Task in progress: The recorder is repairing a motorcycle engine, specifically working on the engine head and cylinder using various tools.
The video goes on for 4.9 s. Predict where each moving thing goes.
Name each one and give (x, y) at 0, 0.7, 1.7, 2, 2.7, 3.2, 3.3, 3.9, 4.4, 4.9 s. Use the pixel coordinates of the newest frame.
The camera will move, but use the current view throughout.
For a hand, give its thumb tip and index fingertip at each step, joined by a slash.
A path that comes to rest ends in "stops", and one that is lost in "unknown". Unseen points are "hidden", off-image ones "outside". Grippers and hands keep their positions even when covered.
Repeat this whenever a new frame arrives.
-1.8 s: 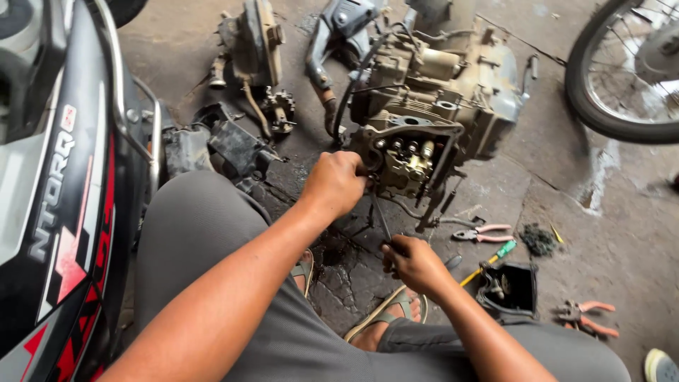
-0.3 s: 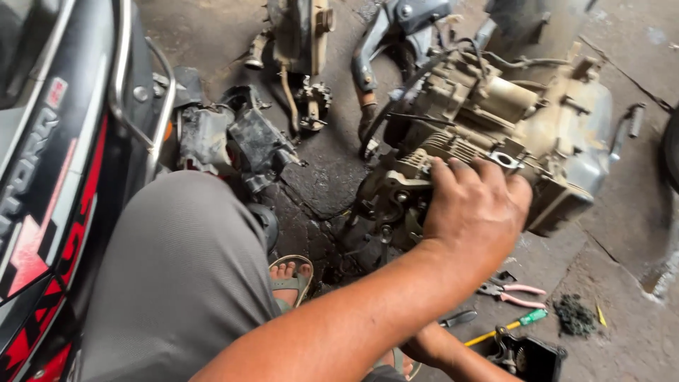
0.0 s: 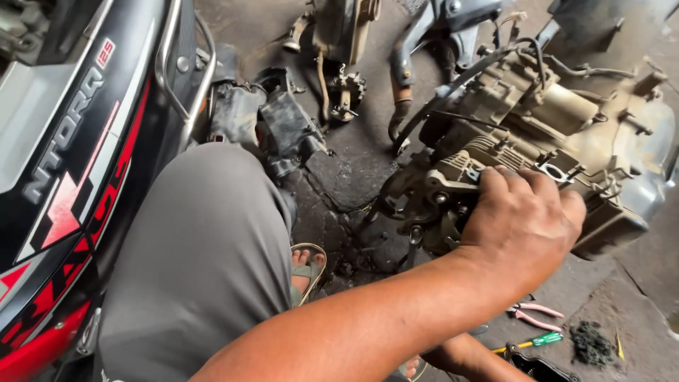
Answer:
motorcycle engine: (525, 154) (534, 159) (571, 184) (541, 157) (499, 168) (483, 155) (484, 153) (570, 179) (569, 181) (563, 177)
steel ring spanner: hidden hidden outside (457, 365) (457, 365) (457, 365) (457, 365) (447, 362) (431, 301) (472, 378)
left hand: (554, 211)/(544, 205) (564, 223)/(554, 205) (563, 208)/(549, 189) (495, 108)/(440, 87) (483, 121)/(461, 110) (490, 109)/(468, 102) (493, 111)/(466, 93) (564, 211)/(533, 110) (580, 214)/(530, 128) (576, 214)/(525, 129)

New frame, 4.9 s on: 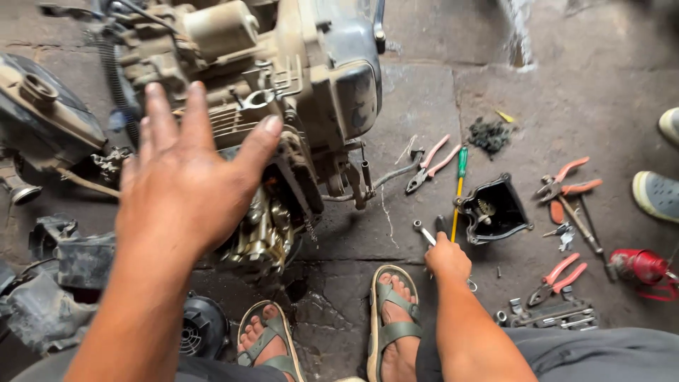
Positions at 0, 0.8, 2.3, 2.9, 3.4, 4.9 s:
motorcycle engine: (249, 93) (217, 84) (238, 80) (257, 64) (262, 69) (256, 78)
steel ring spanner: (443, 255) (641, 17) (388, 35) (429, 141) (428, 149) (414, 133)
left hand: (274, 121)/(185, 81) (251, 119)/(200, 82) (275, 113)/(228, 92) (285, 121)/(228, 101) (281, 143)/(229, 108) (300, 165)/(235, 124)
right hand: (431, 246)/(438, 240) (560, 19)/(578, 12) (362, 8)/(380, 36) (410, 140)/(431, 149) (408, 154)/(418, 164) (408, 144)/(416, 141)

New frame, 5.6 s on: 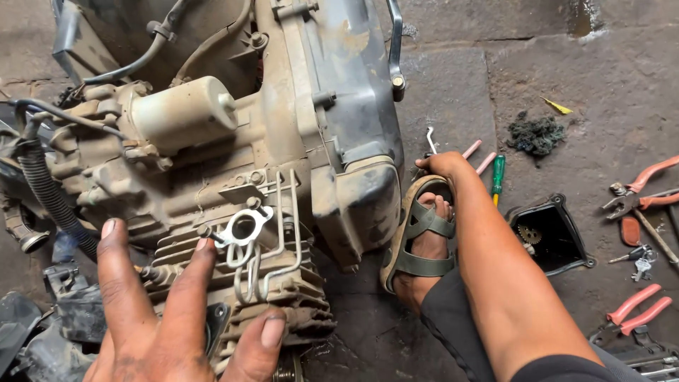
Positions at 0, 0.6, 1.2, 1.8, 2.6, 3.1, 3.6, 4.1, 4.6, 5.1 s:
motorcycle engine: (217, 191) (226, 178) (158, 236) (161, 267) (67, 344) (88, 325) (146, 284) (145, 287) (74, 366) (195, 238)
steel ring spanner: (436, 159) (431, 158) (505, 99) outside outside outside (329, 368) (328, 347) (350, 355) (349, 375)
left hand: (266, 311)/(190, 254) (273, 307)/(199, 249) (244, 309)/(182, 235) (124, 343)/(144, 298) outside outside/(129, 357) outside outside/(207, 379) outside (248, 322)/(197, 215)
right hand: (418, 161)/(423, 169) (415, 163)/(427, 166) (476, 121)/(510, 127) outside outside outside outside/(332, 366) (321, 355)/(350, 367) (342, 341)/(363, 378) (330, 357)/outside

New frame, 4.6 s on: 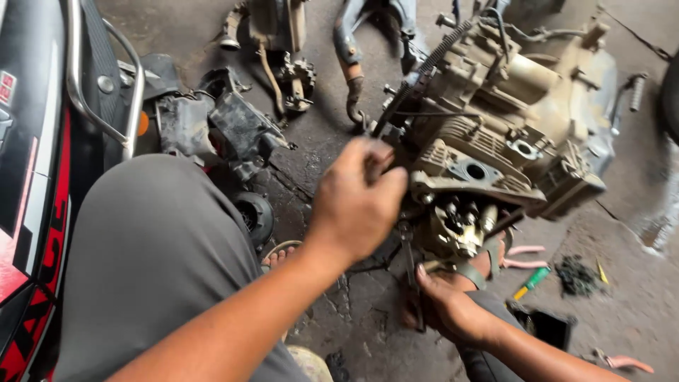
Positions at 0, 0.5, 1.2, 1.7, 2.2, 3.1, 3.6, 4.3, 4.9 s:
motorcycle engine: (499, 125) (505, 127) (507, 125) (499, 122) (511, 124) (497, 124) (493, 139) (496, 142) (498, 134)
left hand: (405, 172)/(397, 161) (527, 178)/(508, 119) (521, 174)/(512, 114) (519, 176)/(505, 114) (528, 173)/(515, 108) (512, 156)/(513, 134) (536, 171)/(510, 119) (538, 177)/(512, 131) (530, 184)/(501, 131)
right hand: (419, 265)/(409, 299) (417, 265)/(426, 301) (410, 262)/(419, 296) (412, 264)/(424, 305) (412, 259)/(415, 303) (420, 264)/(426, 299) (415, 267)/(430, 301) (421, 274)/(436, 308) (426, 277)/(447, 319)

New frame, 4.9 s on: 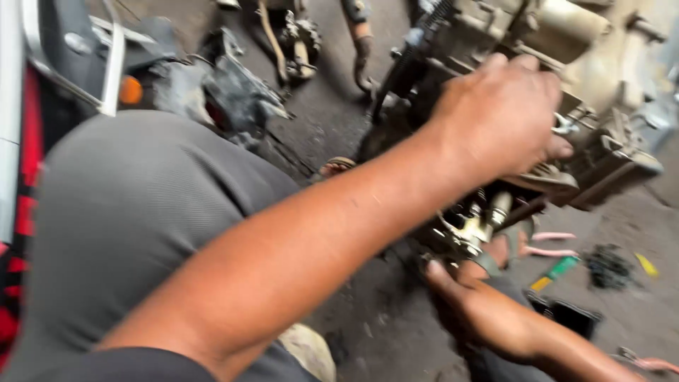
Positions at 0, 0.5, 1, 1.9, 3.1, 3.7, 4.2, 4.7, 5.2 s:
motorcycle engine: (522, 95) (533, 90) (518, 106) (509, 92) (528, 84) (513, 84) (499, 90) (499, 96) (513, 85)
steel ring spanner: (426, 267) (439, 262) (436, 255) (401, 240) (405, 258) (406, 263) (404, 270) (410, 268) (433, 256)
left hand: (560, 158)/(526, 92) (574, 151)/(546, 95) (368, 168)/(367, 146) (399, 211)/(382, 195) (428, 111)/(409, 100) (569, 189)/(548, 135) (569, 177)/(549, 127) (563, 185)/(543, 139) (572, 180)/(540, 137)
right hand: (429, 265)/(452, 313) (426, 269)/(438, 303) (438, 261)/(449, 302) (399, 243)/(381, 259) (415, 251)/(405, 292) (405, 251)/(411, 289) (404, 258)/(408, 284) (409, 259)/(410, 283) (433, 273)/(439, 295)

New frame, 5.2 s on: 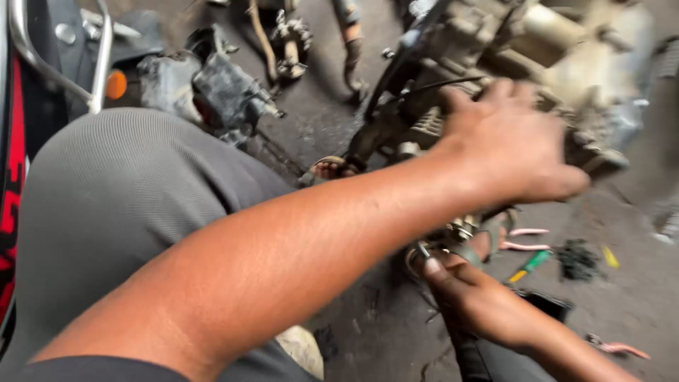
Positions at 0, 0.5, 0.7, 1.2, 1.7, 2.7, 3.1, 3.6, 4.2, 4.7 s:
motorcycle engine: (509, 98) (516, 104) (510, 105) (503, 102) (495, 99) (478, 96) (488, 103) (498, 99) (497, 113) (500, 119)
steel ring spanner: (430, 260) (401, 253) (385, 253) (383, 241) (369, 257) (409, 264) (427, 268) (385, 258) (344, 254) (445, 261)
left hand: (564, 187)/(533, 147) (371, 167)/(369, 148) (387, 221)/(380, 188) (388, 211)/(382, 177) (374, 219)/(368, 178) (368, 218)/(360, 182) (358, 222)/(364, 179) (371, 231)/(368, 183) (363, 219)/(366, 184) (353, 212)/(365, 186)
right hand: (430, 277)/(435, 299) (403, 266)/(413, 299) (379, 258)/(371, 290) (381, 247)/(356, 268) (380, 245)/(361, 279) (375, 251)/(352, 275) (425, 254)/(438, 304) (391, 256)/(387, 287) (363, 248)/(321, 255) (420, 280)/(426, 262)

